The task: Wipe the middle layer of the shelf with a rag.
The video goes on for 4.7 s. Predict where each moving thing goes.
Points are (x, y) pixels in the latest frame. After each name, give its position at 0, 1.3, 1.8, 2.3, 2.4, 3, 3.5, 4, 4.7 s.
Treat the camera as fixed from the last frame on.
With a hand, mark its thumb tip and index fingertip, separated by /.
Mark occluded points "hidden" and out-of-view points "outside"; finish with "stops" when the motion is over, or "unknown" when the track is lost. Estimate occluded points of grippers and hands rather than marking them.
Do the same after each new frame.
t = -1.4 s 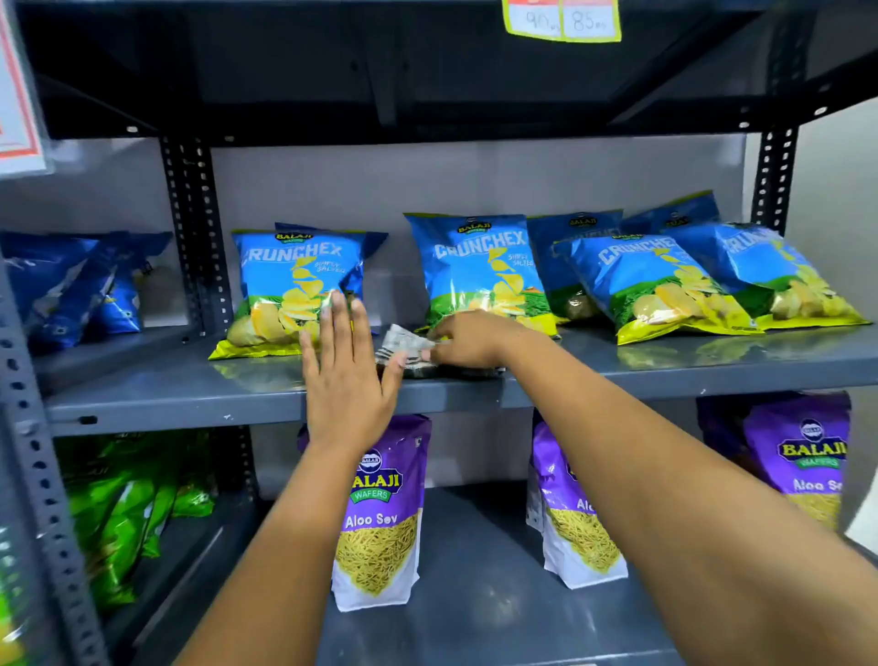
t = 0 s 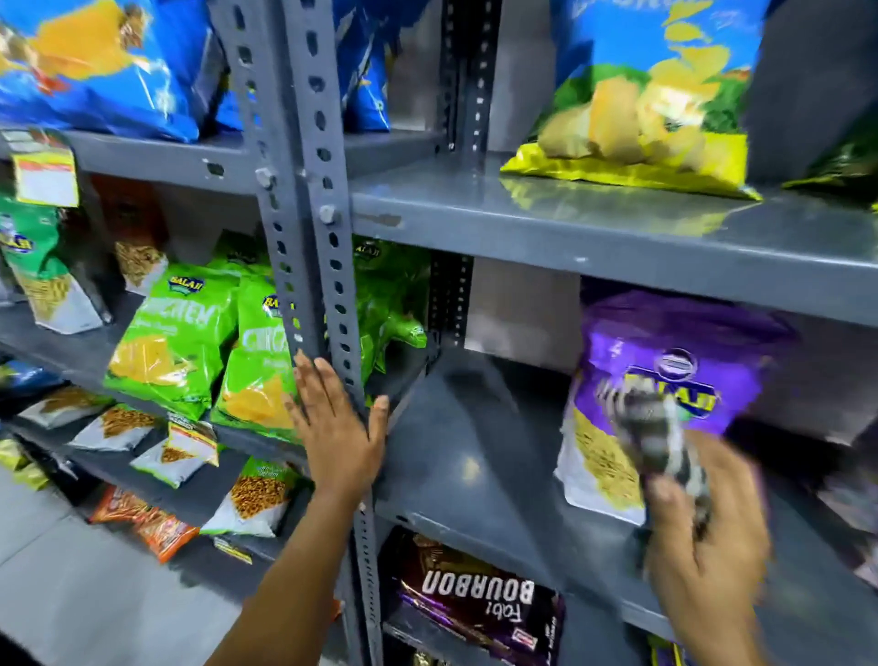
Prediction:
checkered white rag: (653, 437) (494, 395) (469, 466) (472, 472) (448, 468) (556, 567) (500, 508) (706, 572) (747, 455)
left hand: (384, 388)/(314, 358) (388, 390)/(315, 359) (389, 390)/(316, 354) (388, 392)/(320, 360) (389, 395)/(325, 369) (444, 490)/(428, 448) (441, 489)/(427, 450) (497, 487)/(478, 455) (547, 492)/(515, 452)
right hand: (655, 472)/(655, 437) (474, 380)/(487, 369) (448, 455)/(430, 442) (453, 461)/(437, 445) (420, 461)/(409, 446) (545, 587)/(514, 566) (495, 521)/(482, 483) (694, 590)/(683, 543) (709, 450)/(696, 418)

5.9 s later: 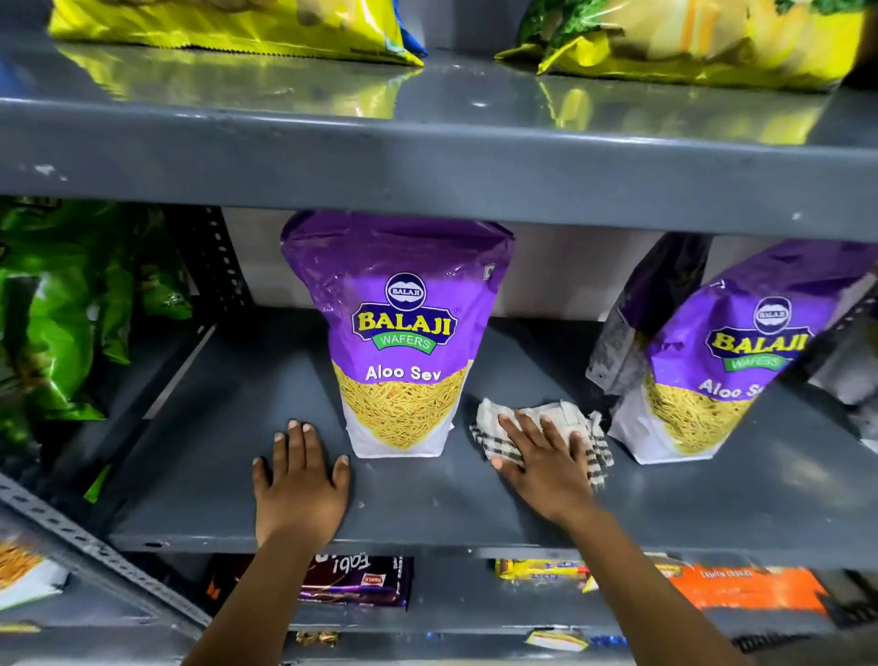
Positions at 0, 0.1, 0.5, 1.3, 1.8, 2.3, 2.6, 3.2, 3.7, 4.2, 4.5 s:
checkered white rag: (538, 437) (557, 463) (518, 363) (453, 462) (502, 480) (522, 455) (645, 504) (610, 495) (750, 519) (809, 396) (725, 356)
left hand: (337, 453)/(300, 420) (337, 451)/(300, 420) (336, 451)/(299, 418) (338, 454)/(303, 424) (338, 454)/(303, 424) (338, 454)/(302, 424) (337, 453)/(303, 423) (466, 500)/(434, 460) (628, 461)/(593, 423) (623, 462)/(584, 426) (621, 460)/(582, 421)
right hand: (495, 458)/(501, 414) (518, 481)/(516, 439) (491, 386)/(490, 369) (424, 491)/(448, 448) (490, 514)/(501, 469) (507, 496)/(519, 445) (627, 540)/(645, 505) (591, 528)/(600, 479) (757, 558)/(725, 503) (838, 397)/(789, 373) (726, 369)/(712, 363)

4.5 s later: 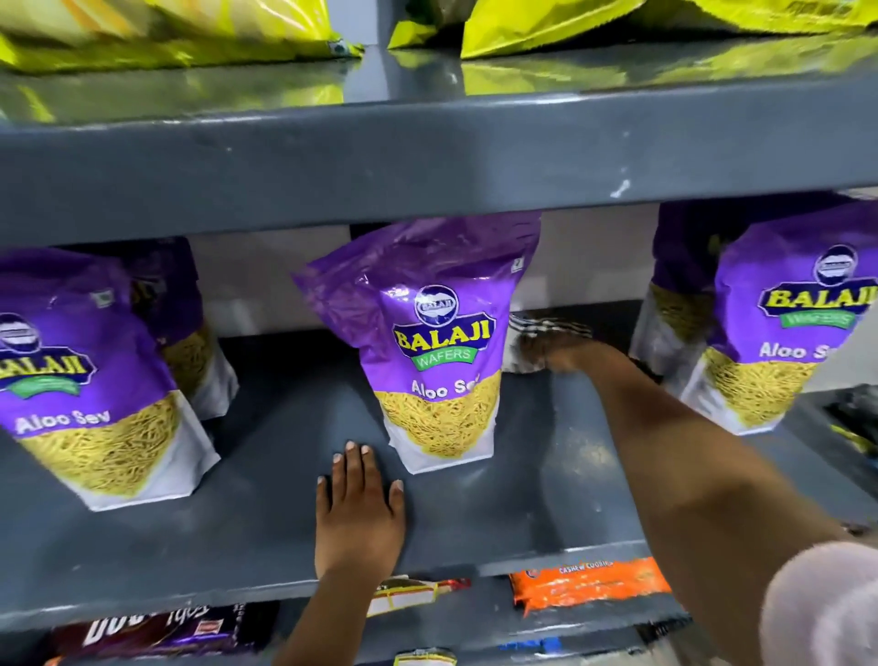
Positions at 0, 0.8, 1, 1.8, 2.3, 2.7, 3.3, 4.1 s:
checkered white rag: (539, 343) (594, 500) (588, 512) (634, 480) (586, 522) (836, 511) (504, 552) (139, 565)
left hand: (391, 475)/(360, 437) (396, 480)/(365, 444) (395, 479)/(366, 443) (394, 479)/(365, 444) (394, 480)/(365, 445) (391, 480)/(362, 445) (278, 543)/(257, 499) outside
right hand: (535, 357)/(534, 351) (590, 526)/(582, 506) (575, 468)/(565, 459) (579, 536)/(556, 455) (535, 546)/(546, 481) (787, 499)/(794, 464) (451, 570)/(449, 556) (103, 608)/(66, 574)

